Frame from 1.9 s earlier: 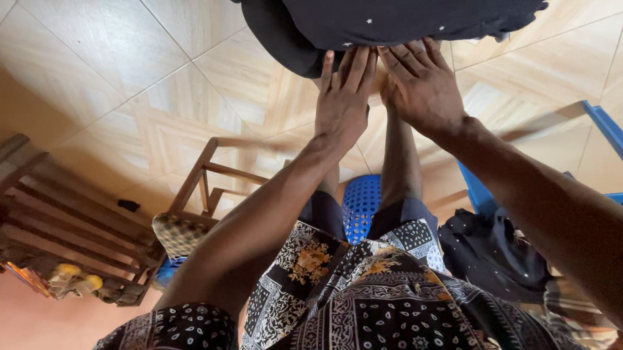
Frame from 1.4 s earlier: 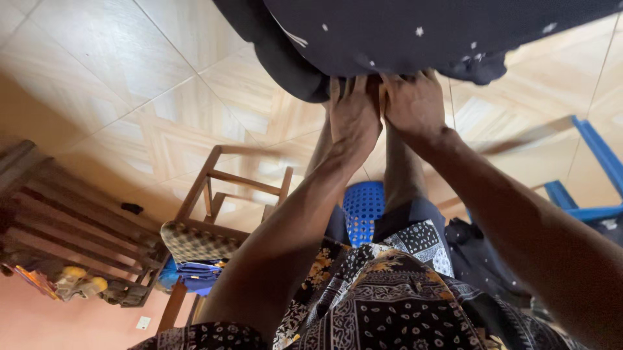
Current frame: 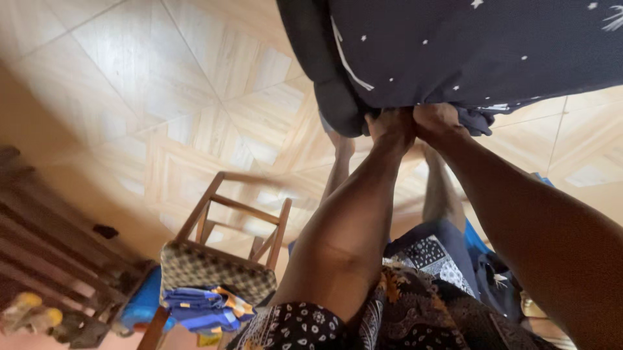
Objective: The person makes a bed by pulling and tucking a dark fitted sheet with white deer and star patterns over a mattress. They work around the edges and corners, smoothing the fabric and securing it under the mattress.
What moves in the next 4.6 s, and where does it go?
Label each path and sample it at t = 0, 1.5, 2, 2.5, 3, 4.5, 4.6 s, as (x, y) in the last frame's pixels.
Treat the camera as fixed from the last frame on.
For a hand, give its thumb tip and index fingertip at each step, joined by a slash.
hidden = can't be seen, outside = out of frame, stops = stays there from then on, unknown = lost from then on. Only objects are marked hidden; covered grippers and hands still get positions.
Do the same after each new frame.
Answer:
dark sheet with white deer and stars: (458, 51) (427, 76) (427, 67) (422, 77) (436, 68) (434, 13) (428, 17)
left hand: (409, 119)/(407, 104) (411, 135)/(400, 99) (456, 152)/(483, 116) (456, 140)/(480, 105) (452, 144)/(475, 107) (446, 111)/(442, 88) (441, 107)/(437, 84)
right hand: (422, 101)/(417, 92) (500, 98)/(500, 97) (501, 99)/(503, 98) (496, 123)/(484, 118) (530, 115)/(523, 103) (540, 79)/(524, 64) (537, 79)/(524, 60)

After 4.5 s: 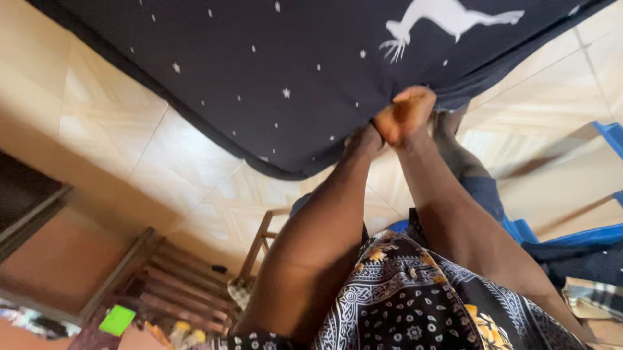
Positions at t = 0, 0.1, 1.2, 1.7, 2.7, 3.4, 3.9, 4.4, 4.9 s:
dark sheet with white deer and stars: (311, 68) (308, 73) (374, 80) (390, 49) (399, 33) (407, 46) (407, 55) (395, 64) (396, 54)
left hand: (385, 127)/(378, 104) (382, 124)/(374, 102) (394, 116)/(374, 97) (411, 114)/(383, 101) (412, 101)/(373, 100) (488, 127)/(486, 98) (435, 140)/(430, 110) (438, 137)/(436, 102) (466, 125)/(451, 85)

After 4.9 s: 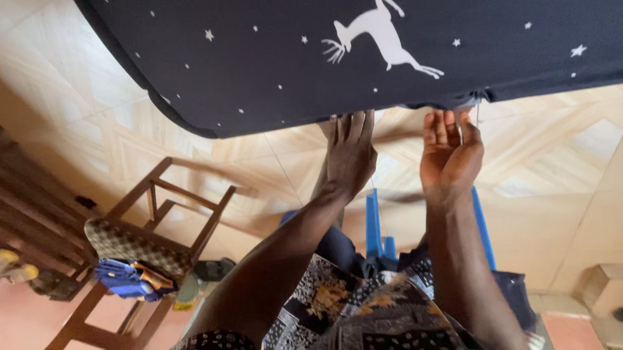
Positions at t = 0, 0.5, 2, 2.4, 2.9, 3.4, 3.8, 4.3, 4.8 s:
dark sheet with white deer and stars: (331, 56) (343, 31) outside outside (337, 28) (371, 49) (386, 37) (377, 62) (389, 49)
left hand: (366, 147)/(366, 107) (370, 145)/(363, 107) (386, 95)/(369, 85) (388, 92)/(370, 79) (396, 88)/(377, 70) (400, 84)/(375, 67) (402, 75)/(371, 58) (403, 87)/(375, 74) (443, 184)/(442, 156)
right hand: (465, 115)/(454, 109) (499, 101)/(451, 84) (501, 44)/(442, 34) (497, 45)/(446, 21) (501, 43)/(448, 14) (508, 69)/(488, 89) (547, 55)/(526, 90) (498, 77)/(483, 85) (520, 68)/(500, 71)

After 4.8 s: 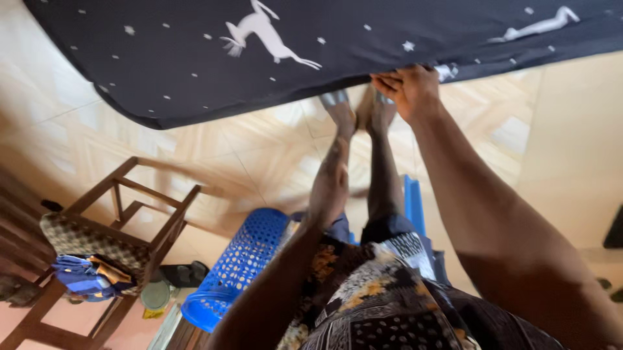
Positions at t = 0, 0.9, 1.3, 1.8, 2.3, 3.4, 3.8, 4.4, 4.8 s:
dark sheet with white deer and stars: (297, 47) (302, 28) (336, 34) (354, 13) outside outside (345, 2) (351, 28) (350, 40)
left hand: (341, 159)/(339, 135) (320, 106)/(298, 76) (355, 107)/(352, 79) (388, 112)/(390, 69) (386, 89)/(386, 67) (398, 67)/(388, 50) (397, 68)/(388, 53) (402, 74)/(392, 64) (501, 173)/(492, 151)
right hand: (399, 63)/(387, 66) (423, 59)/(417, 52) (456, 62)/(445, 61) (469, 67)/(465, 38) (466, 28)/(464, 14) outside (453, 20)/(443, 18) (491, 33)/(480, 48) (504, 32)/(496, 44)

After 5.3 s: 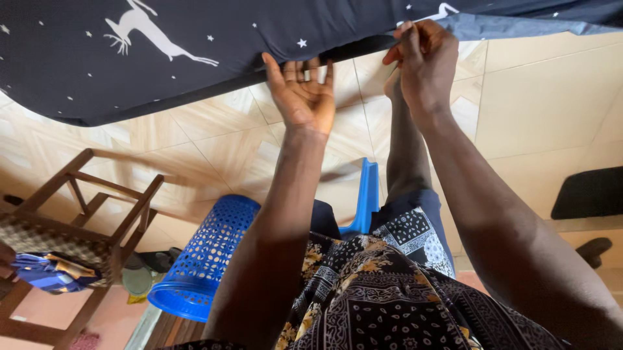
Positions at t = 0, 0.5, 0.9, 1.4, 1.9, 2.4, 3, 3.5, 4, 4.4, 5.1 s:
dark sheet with white deer and stars: (248, 37) (224, 27) (260, 12) outside outside outside outside outside outside outside (294, 5)
left hand: (264, 59)/(291, 48) (409, 27)/(418, 29) (405, 68)/(409, 40) (383, 79)/(404, 27) (391, 65)/(406, 22) (416, 24)/(409, 14) (411, 43)/(395, 33) (415, 38)/(398, 24) (416, 30)/(400, 4) (426, 23)/(413, 9) (444, 60)/(429, 29)
right hand: (406, 21)/(396, 41) (469, 2)/(450, 27) (472, 5)/(457, 33) (481, 51)/(452, 38) (499, 34)/(466, 21) outside outside outside outside outside unknown

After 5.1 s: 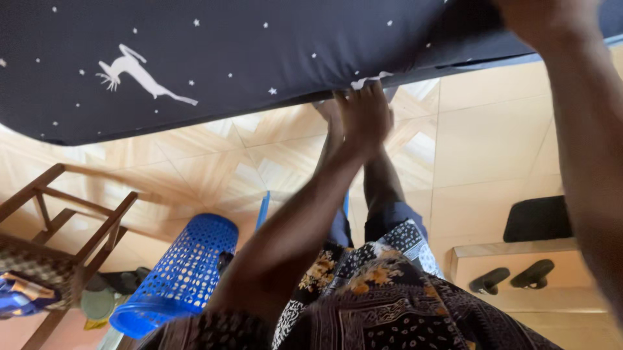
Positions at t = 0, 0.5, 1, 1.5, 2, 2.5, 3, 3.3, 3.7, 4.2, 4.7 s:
dark sheet with white deer and stars: (268, 53) (274, 47) (291, 22) (319, 6) outside (470, 2) (412, 24) (395, 17) (414, 13) outside outside
left hand: (392, 106)/(380, 81) (385, 115)/(373, 80) (384, 113)/(378, 72) (406, 110)/(388, 77) (392, 100)/(377, 84) (475, 113)/(476, 81) (463, 100)/(490, 54) (470, 99)/(489, 55) (474, 94)/(484, 53) (471, 76)/(473, 53) (473, 56)/(458, 48)

